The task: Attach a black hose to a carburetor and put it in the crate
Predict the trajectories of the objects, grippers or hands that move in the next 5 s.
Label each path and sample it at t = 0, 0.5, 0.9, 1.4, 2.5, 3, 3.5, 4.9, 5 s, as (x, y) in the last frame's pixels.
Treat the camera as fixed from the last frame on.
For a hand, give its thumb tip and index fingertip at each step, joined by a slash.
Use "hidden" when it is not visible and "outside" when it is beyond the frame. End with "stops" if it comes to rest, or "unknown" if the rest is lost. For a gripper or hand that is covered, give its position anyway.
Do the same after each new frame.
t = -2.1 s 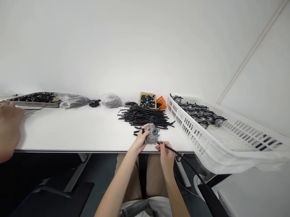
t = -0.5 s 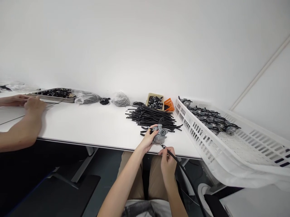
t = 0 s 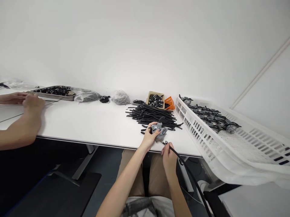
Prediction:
black rubber hose: (186, 166) (178, 168) (172, 169) (165, 141) (163, 141) (162, 143) (164, 142) (160, 131) (161, 131)
left hand: (161, 129)/(157, 124) (159, 128)/(156, 124) (158, 128)/(156, 124) (157, 126)/(157, 126) (156, 124)/(157, 126) unknown

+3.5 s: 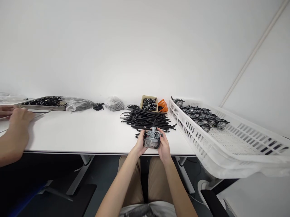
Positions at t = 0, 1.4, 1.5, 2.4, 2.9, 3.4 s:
black rubber hose: (158, 145) (154, 134) (154, 135) (155, 134) stops
left hand: (146, 127)/(152, 131) (151, 130)/(145, 126) (151, 130)/(145, 126) (152, 131)/(147, 127) (151, 130)/(146, 127) (150, 130)/(148, 128)
right hand: (161, 134)/(158, 128) (157, 138)/(155, 137) (157, 138)/(156, 136) (158, 138)/(160, 134) (158, 137)/(159, 134) (155, 135)/(157, 129)

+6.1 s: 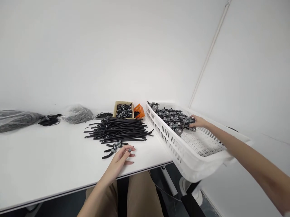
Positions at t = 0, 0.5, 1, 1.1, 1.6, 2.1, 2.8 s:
left hand: (130, 149)/(133, 148) (130, 150)/(134, 151) (129, 151)/(133, 151) (130, 150)/(133, 150) (107, 148)/(110, 148) (119, 126)/(121, 115) (126, 123)/(129, 124)
right hand: (189, 125)/(189, 117) (184, 130)/(184, 123) (184, 123)/(186, 120) (186, 120)/(188, 117) (139, 170)/(131, 168) (114, 128)/(114, 116) (118, 124)/(113, 123)

